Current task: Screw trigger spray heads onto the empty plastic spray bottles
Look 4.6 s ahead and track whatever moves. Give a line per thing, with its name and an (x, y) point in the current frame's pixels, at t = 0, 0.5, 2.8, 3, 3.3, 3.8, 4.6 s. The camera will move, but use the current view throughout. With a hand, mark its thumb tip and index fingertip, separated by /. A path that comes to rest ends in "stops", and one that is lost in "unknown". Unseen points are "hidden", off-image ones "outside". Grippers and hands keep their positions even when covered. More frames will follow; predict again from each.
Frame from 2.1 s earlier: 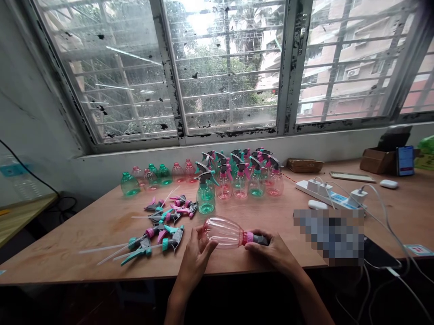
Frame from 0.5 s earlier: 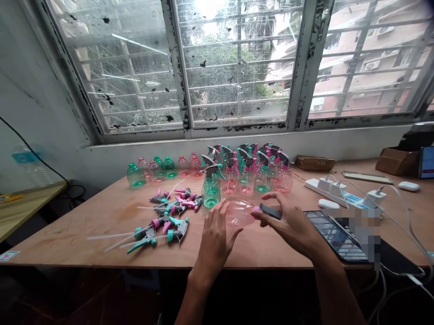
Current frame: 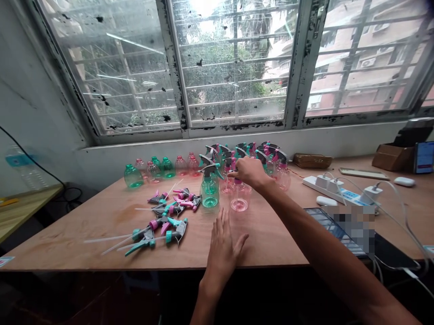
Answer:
pink spray bottle with pink and grey trigger head: (239, 194) (230, 192) stops
translucent green plastic bottle: (133, 176) (133, 176) hidden (189, 198) (200, 209) (219, 224) (223, 230)
teal and grey trigger spray head: (178, 231) (178, 231) (218, 244) (228, 237) (296, 226) (279, 234) (260, 239)
right hand: (227, 174)/(239, 175) (221, 167)/(229, 167) (217, 253)/(216, 247) (226, 256)/(224, 240) (290, 238)/(290, 226) (278, 246)/(270, 232) (249, 259)/(247, 225)

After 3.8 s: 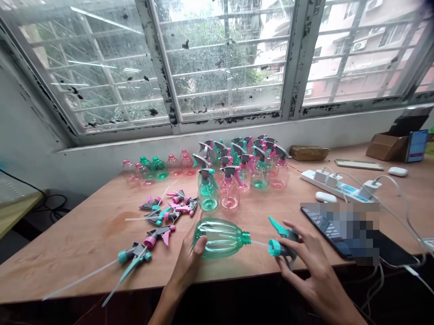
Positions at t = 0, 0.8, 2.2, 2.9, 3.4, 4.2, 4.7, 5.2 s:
translucent green plastic bottle: (220, 238) (226, 244) (232, 237) stops
teal and grey trigger spray head: (284, 244) (264, 249) (272, 242) stops
left hand: (205, 232)/(204, 213) (209, 234)/(213, 220) (229, 262)/(206, 216) (228, 259)/(209, 217) (232, 265)/(206, 216) (231, 266)/(210, 218) (231, 263)/(206, 218) (230, 260)/(209, 218)
right hand: (283, 255)/(274, 240) (253, 270)/(250, 233) (259, 243)/(259, 240) (257, 245)/(256, 240) stops

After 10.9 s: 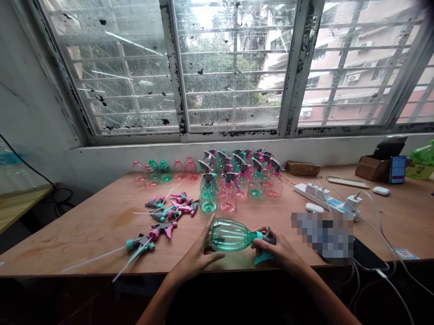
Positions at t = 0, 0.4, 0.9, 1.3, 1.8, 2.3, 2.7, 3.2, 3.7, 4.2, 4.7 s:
left hand: (225, 256)/(213, 214) (226, 253)/(216, 215) (226, 252)/(216, 215) (225, 253)/(212, 216) (226, 254)/(214, 216) (226, 253)/(216, 217) (227, 259)/(214, 216) (228, 256)/(214, 216) (227, 249)/(216, 215) (224, 241)/(220, 220) (226, 261)/(217, 217)

